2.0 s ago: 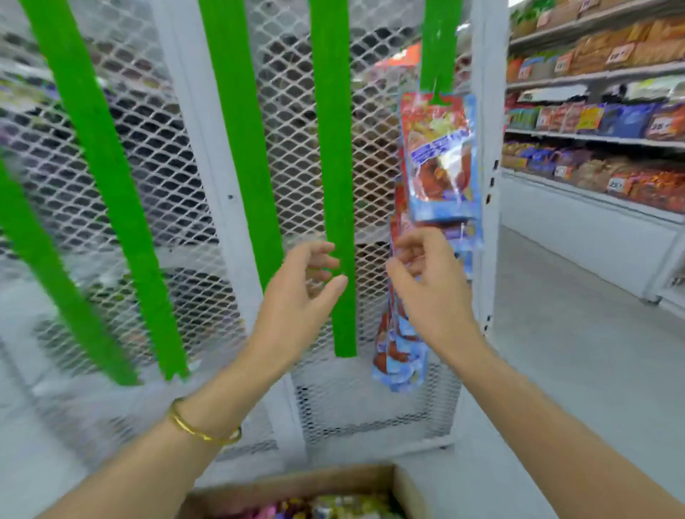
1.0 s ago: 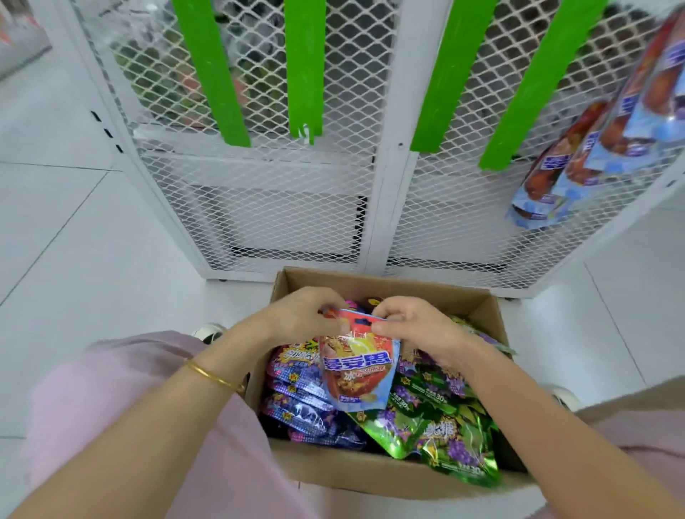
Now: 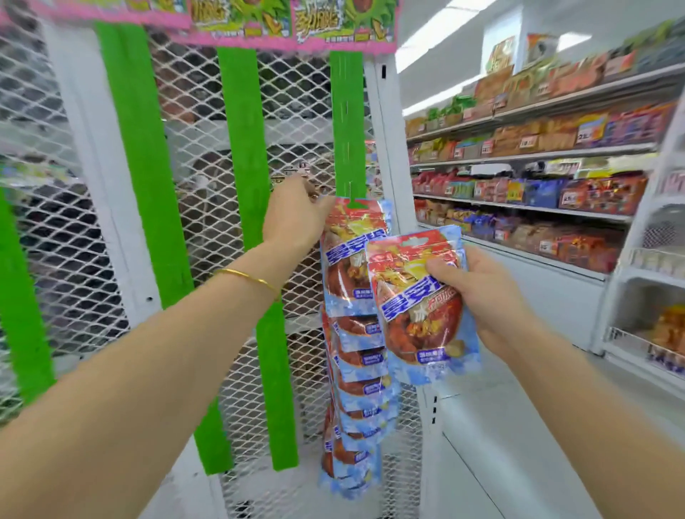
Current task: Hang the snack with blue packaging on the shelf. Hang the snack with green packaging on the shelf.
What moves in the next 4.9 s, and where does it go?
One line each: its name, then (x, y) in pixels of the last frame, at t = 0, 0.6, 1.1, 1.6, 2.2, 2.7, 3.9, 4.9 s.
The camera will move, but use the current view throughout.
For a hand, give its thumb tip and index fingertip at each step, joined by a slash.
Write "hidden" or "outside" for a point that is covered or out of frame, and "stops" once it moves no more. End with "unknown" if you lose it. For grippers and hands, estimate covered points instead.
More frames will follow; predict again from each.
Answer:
blue and red snack pouch: (423, 304) (405, 268) (365, 186) (361, 211) (364, 196) (363, 222) (348, 314) (348, 314)
left hand: (333, 190)/(314, 187) (330, 192)/(319, 195) (289, 140)/(333, 169) (296, 138)/(335, 168) (325, 102)/(345, 139) (330, 166)/(335, 170) outside outside
right hand: (422, 261)/(418, 250) (409, 229)/(410, 223) (364, 141)/(368, 147) (356, 167)/(362, 171) (352, 138)/(367, 154) (362, 169)/(370, 194) outside outside

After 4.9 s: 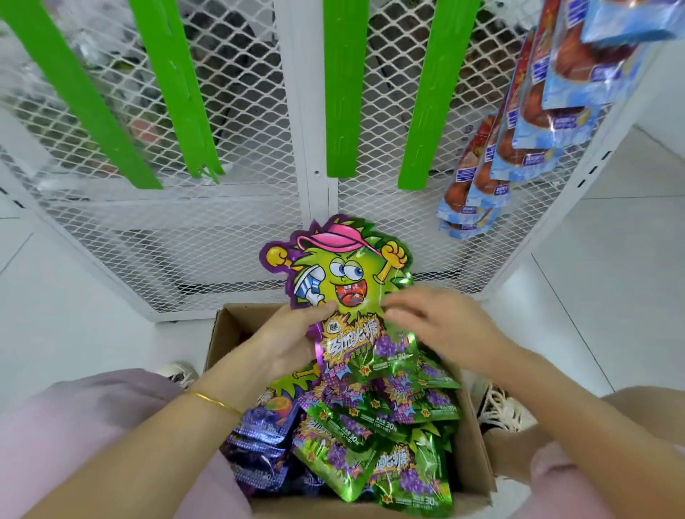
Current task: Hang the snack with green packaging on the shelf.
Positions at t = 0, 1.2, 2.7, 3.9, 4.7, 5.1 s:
green cartoon candy packet: (349, 296) (450, 258) (450, 262) (456, 240) (456, 249) (456, 252)
left hand: (340, 310)/(349, 301) (417, 129)/(404, 116) (437, 138)/(418, 157) (446, 160)/(424, 178) (447, 159)/(436, 173) (443, 157)/(433, 172)
right hand: (377, 314)/(372, 297) (471, 234)/(484, 225) (476, 220)/(485, 226) (457, 184)/(473, 179) (453, 169)/(460, 157) (441, 175)/(451, 166)

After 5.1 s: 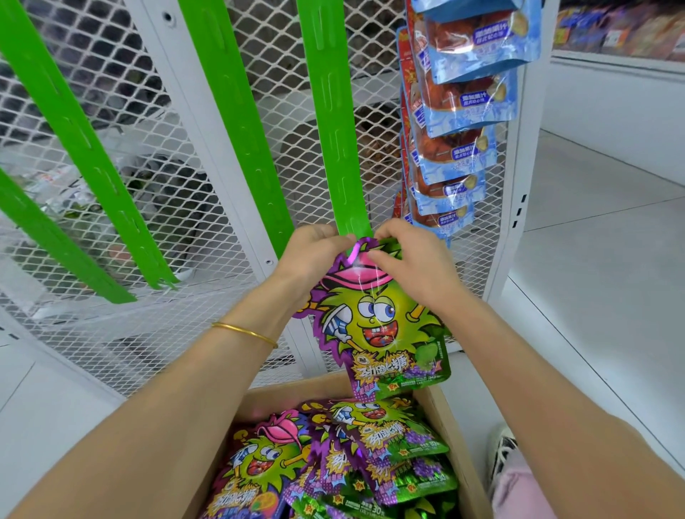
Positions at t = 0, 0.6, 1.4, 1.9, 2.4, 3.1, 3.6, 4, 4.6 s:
green cartoon candy packet: (377, 320) (378, 318) (361, 320) (330, 298) stops
green cartoon candy packet: (380, 428) (380, 428) (380, 428) (380, 428) (364, 434) (333, 429) (368, 310) (398, 292) (365, 297)
left hand: (357, 236)/(345, 252) (352, 233)/(359, 244) (345, 241)/(339, 262) (309, 304)/(309, 281) (315, 375)/(320, 371) (310, 435)/(324, 417) (304, 258)/(295, 239) (340, 184)/(324, 178) (356, 202)/(354, 212)
right hand: (360, 251)/(369, 240) (362, 250)/(373, 243) (361, 272)/(377, 255) (349, 404)/(365, 373) (381, 443)/(392, 442) (348, 370)/(354, 351) (387, 261)/(391, 262) (395, 234)/(397, 236) (371, 243)/(376, 249)

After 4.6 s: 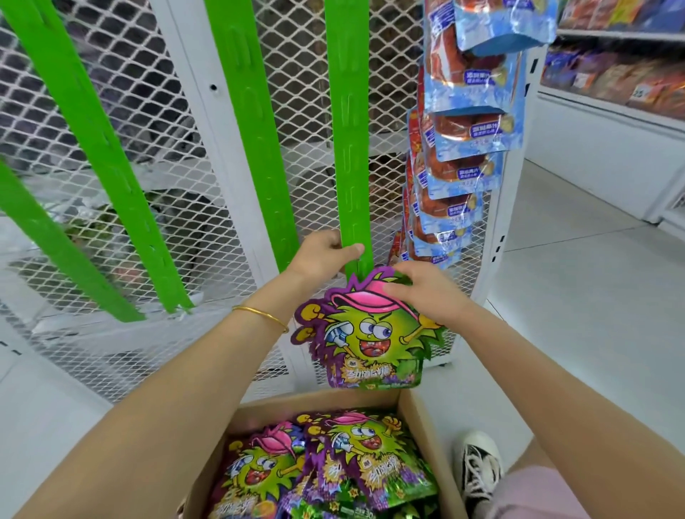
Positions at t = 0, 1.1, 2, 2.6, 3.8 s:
green cartoon candy packet: (372, 334) (358, 334) (335, 330) stops
green cartoon candy packet: (371, 455) (371, 455) (351, 450) (354, 425) (386, 306)
left hand: (364, 245)/(361, 252) (357, 239)/(352, 255) (308, 389)/(312, 367) (339, 411)/(340, 407) (363, 207)/(359, 220)
right hand: (376, 282)/(379, 287) (363, 270)/(375, 268) (361, 480)/(378, 472) (347, 436)/(360, 432) (389, 243)/(393, 247)

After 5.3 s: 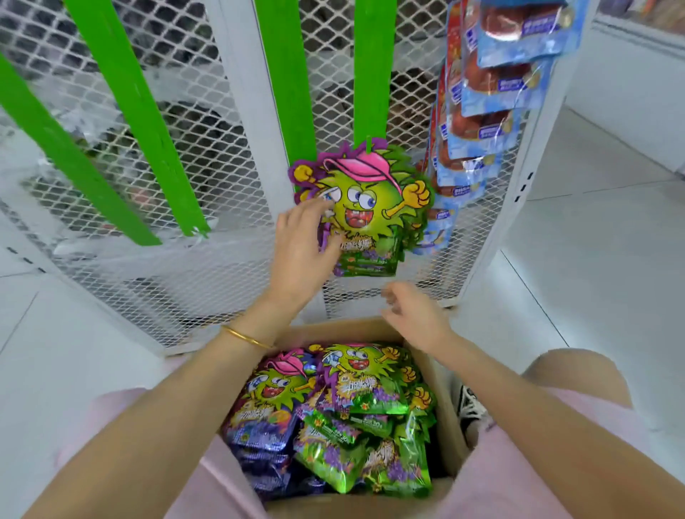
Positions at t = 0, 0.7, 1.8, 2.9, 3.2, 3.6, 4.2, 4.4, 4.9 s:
green cartoon candy packet: (362, 375) (350, 388) (400, 275) (403, 191) (394, 202) (366, 178) stops
green cartoon candy packet: hidden hidden (368, 369) (368, 369) (368, 369) (368, 369) (355, 385) (345, 394) (362, 361)
left hand: (336, 238)/(331, 206) (332, 342)/(322, 353) (357, 133)/(345, 105) (399, 57)/(392, 88) (392, 58)/(390, 89) (346, 180)/(338, 134) (313, 335)/(314, 318) (327, 355)/(323, 367) (326, 376)/(343, 351)
right hand: (381, 310)/(383, 293) (358, 364)/(362, 364) (418, 223)/(408, 217) (407, 85)/(421, 76) (401, 119)/(414, 110) (412, 250)/(408, 227) (363, 415)/(374, 409) (377, 383)/(374, 385) (401, 306)/(417, 295)

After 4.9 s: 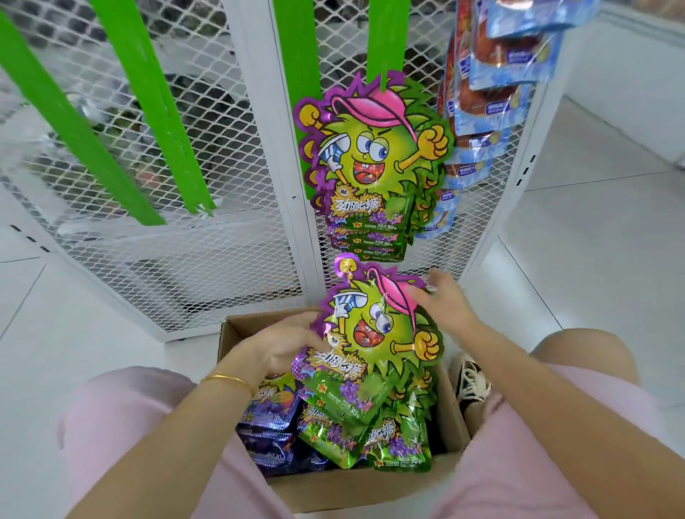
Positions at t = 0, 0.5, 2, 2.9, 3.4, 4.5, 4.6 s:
green cartoon candy packet: (366, 337) (420, 251) (402, 102) (358, 186) stops
green cartoon candy packet: (334, 433) (334, 433) (334, 433) (342, 372) (336, 367) (327, 354) (328, 350)
left hand: (331, 353)/(347, 329) (337, 107)/(321, 76) outside/(397, 8) (315, 303)/(316, 288) (309, 320)/(308, 312) (324, 354)/(328, 345) (320, 357)/(326, 338)
right hand: (404, 285)/(420, 276) (413, 207)/(420, 213) (416, 46)/(418, 25) (326, 414)/(346, 369) (353, 377)/(360, 384) (349, 377)/(340, 370) (368, 332)/(361, 312)

